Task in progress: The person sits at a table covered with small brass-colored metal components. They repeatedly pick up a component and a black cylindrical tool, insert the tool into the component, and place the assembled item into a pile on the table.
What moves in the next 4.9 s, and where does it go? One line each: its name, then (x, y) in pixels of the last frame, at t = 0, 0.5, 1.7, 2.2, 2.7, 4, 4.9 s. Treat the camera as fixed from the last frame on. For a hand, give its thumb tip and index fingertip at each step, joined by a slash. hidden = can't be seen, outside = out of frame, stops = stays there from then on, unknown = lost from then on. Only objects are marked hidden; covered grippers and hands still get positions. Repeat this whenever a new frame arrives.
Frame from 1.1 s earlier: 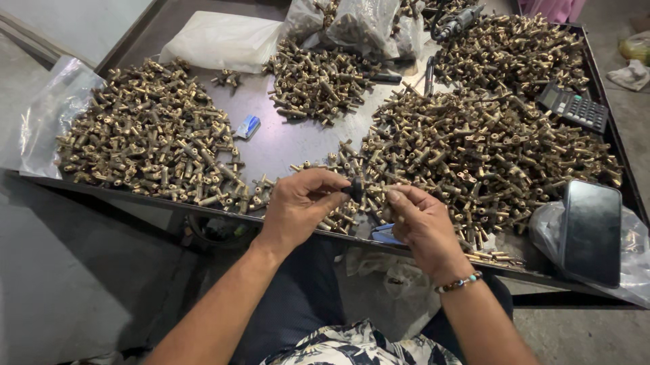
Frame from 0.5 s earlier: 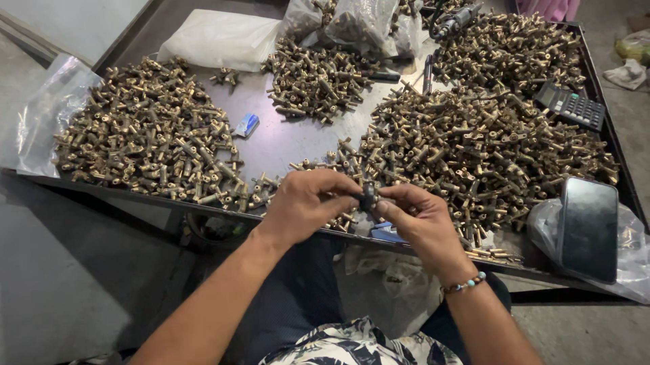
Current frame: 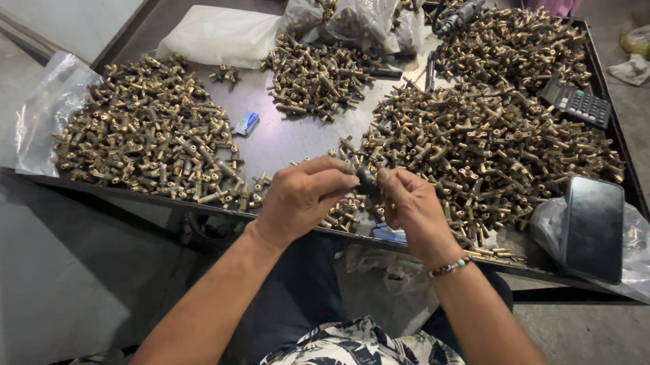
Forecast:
black cylindrical tool: (364, 179) (331, 162) (345, 172) (353, 176) (351, 172) (299, 162) (346, 159)
small brass component: hidden hidden (377, 166) (368, 171) (366, 174) hidden hidden
left hand: (349, 189)/(353, 179) (324, 172)/(321, 160) (336, 181)/(336, 169) (339, 184)/(342, 173) (341, 182)/(341, 173) (291, 170)/(286, 161) (337, 167)/(337, 157)
right hand: (386, 173)/(380, 189) (350, 180)/(350, 173) (382, 161)/(377, 171) (375, 174)/(369, 176) (372, 171)/(369, 179) (336, 170)/(341, 156) (387, 169)/(378, 166)

